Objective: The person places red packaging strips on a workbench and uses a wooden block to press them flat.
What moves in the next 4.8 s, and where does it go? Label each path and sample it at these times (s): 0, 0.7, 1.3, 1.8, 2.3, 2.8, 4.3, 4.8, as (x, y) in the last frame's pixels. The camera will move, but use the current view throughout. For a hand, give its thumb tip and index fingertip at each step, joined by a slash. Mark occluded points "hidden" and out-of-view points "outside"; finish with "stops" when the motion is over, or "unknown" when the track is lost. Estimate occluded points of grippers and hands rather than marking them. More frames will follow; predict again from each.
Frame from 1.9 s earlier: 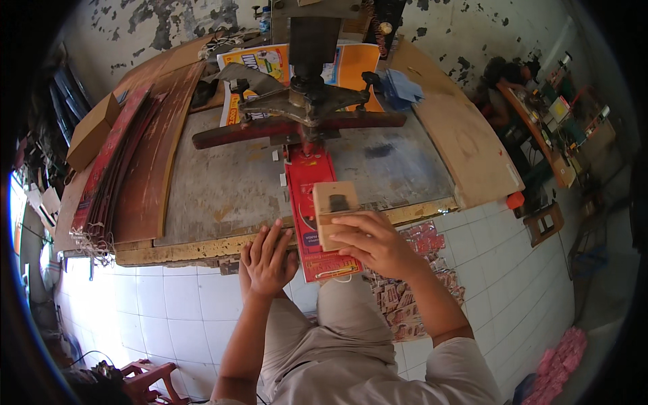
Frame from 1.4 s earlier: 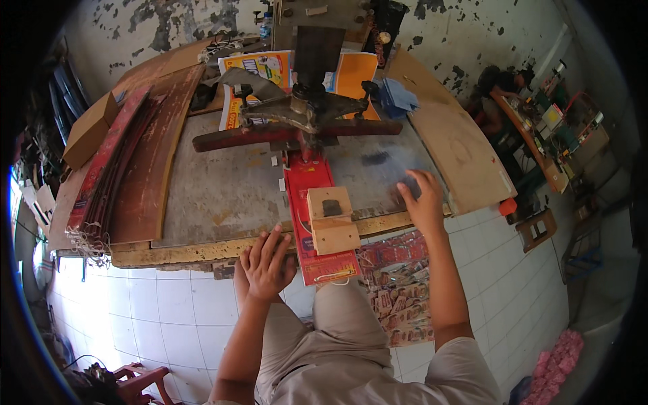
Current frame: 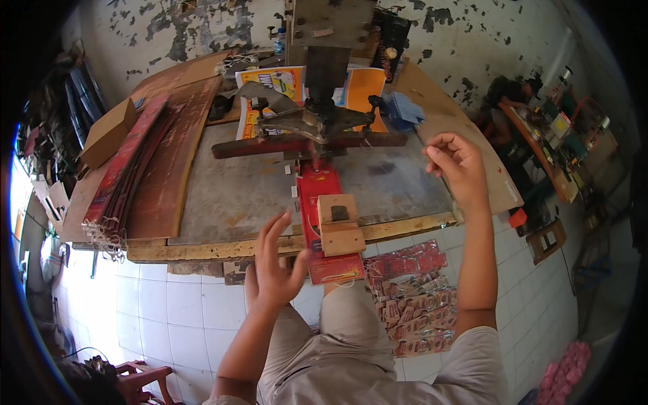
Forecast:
clear plastic film piece: (423, 157) (338, 192) (327, 204) (337, 213) (338, 220) (339, 221) (338, 219) hidden
left hand: (307, 251)/(285, 215) (305, 197)/(301, 201) (311, 231)/(305, 203) (318, 237)/(321, 222) (320, 237)/(322, 230) (320, 237)/(320, 231) (316, 235)/(318, 225) (301, 239)/(298, 216)
right hand: (426, 151)/(425, 146) (367, 189)/(367, 180) (369, 219)/(366, 192) (358, 236)/(354, 214) (358, 236)/(357, 223) (359, 235)/(354, 222) (358, 234)/(358, 216) (353, 266)/(351, 242)

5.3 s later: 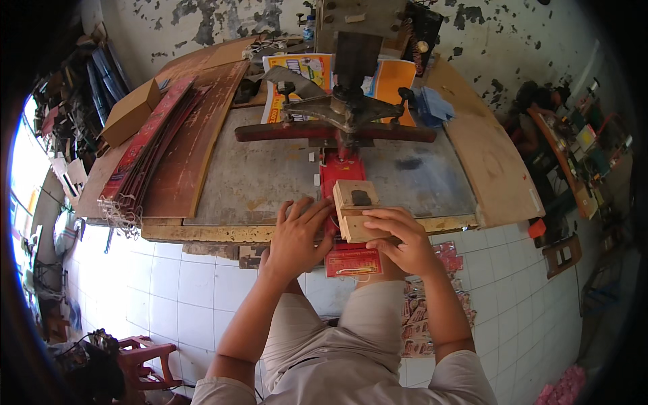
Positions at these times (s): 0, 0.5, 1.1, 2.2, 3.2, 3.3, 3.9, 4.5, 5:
wooden block with dark square: (359, 210) (345, 171) (342, 165) (342, 166) (344, 173) (351, 195) (495, 179) stops
left hand: (328, 233)/(330, 207) (329, 233)/(328, 208) (329, 236)/(330, 208) (329, 238)/(331, 208) (310, 247)/(309, 227) (308, 247)/(307, 229) (311, 249)/(310, 230) (311, 252)/(307, 234) (312, 252)/(307, 235)
right hand: (368, 248)/(366, 223) (347, 202)/(347, 181) (345, 193)/(344, 172) (345, 190)/(346, 171) (357, 204)/(360, 188) (367, 224)/(370, 207) (495, 187)/(502, 184) (437, 228)/(435, 209) (437, 230)/(435, 211)

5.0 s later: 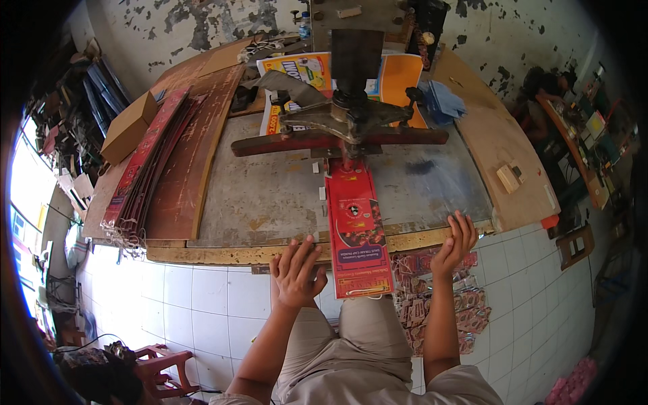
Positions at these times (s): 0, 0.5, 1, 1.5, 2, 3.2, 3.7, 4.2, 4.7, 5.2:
red packaging strip with string loop: (356, 222) (356, 222) (338, 233) (346, 199) (355, 192) (340, 173) (346, 184) stops
left hand: (321, 265)/(315, 248) (323, 265)/(320, 245) (299, 217)/(300, 200) (312, 126)/(311, 116) (325, 114)/(325, 105) (307, 160)/(308, 144) (339, 238)/(334, 208) (340, 239)/(335, 211) (340, 240)/(336, 213) (336, 237)/(333, 212)
right hand: (452, 238)/(449, 216) (414, 265)/(416, 237) (358, 296)/(367, 262) (359, 298)/(364, 262) (372, 291)/(373, 256) (357, 239)/(361, 205) stops

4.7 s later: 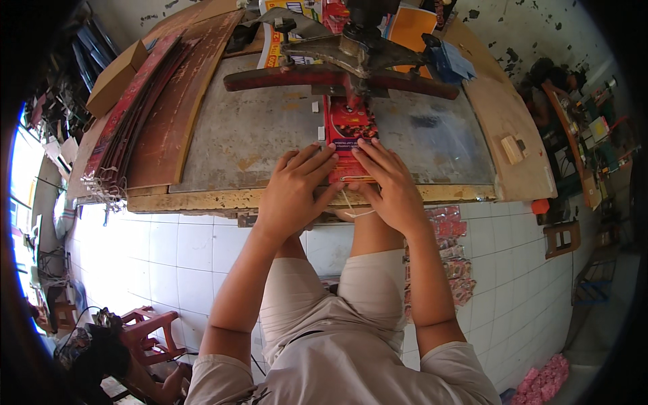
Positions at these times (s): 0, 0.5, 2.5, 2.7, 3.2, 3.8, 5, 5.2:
wooden block with dark square: (513, 149) (513, 149) (513, 149) (513, 149) (513, 149) (513, 149) (361, 164) (361, 165)
clear plastic film piece: hidden hidden (447, 152) (447, 150) (463, 138) (375, 154) (361, 143) (361, 144)
left hand: (337, 186)/(334, 157) (333, 183)/(331, 155) (329, 208)/(332, 182) (328, 209)/(329, 182) (335, 215)/(324, 177) (331, 166)/(298, 117) (336, 169)/(346, 144) (338, 166)/(344, 148)
right hand: (352, 187)/(358, 151) (352, 186)/(357, 153) (439, 151)/(446, 141) (440, 148)/(444, 142) (474, 139)/(472, 137) (427, 139)/(429, 126) (384, 163)/(379, 143) (384, 164)/(376, 142)

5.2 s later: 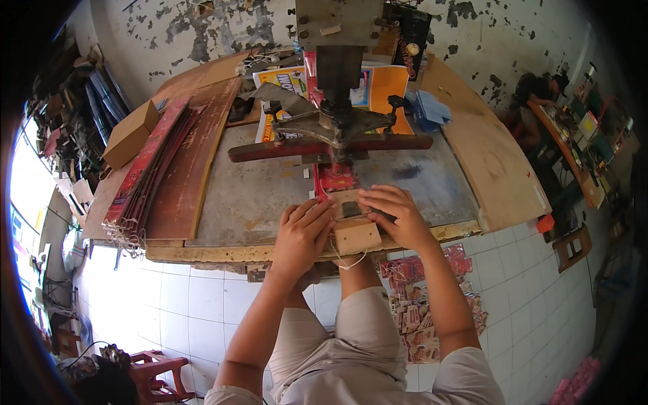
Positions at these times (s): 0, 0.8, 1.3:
wooden block with dark square: (353, 220) (354, 219) (368, 220)
left hand: (329, 223)/(333, 208) (330, 222)/(330, 207) (336, 257)/(327, 225)
right hand: (370, 218)/(361, 199) (372, 215)/(364, 193) (375, 260)/(373, 234)

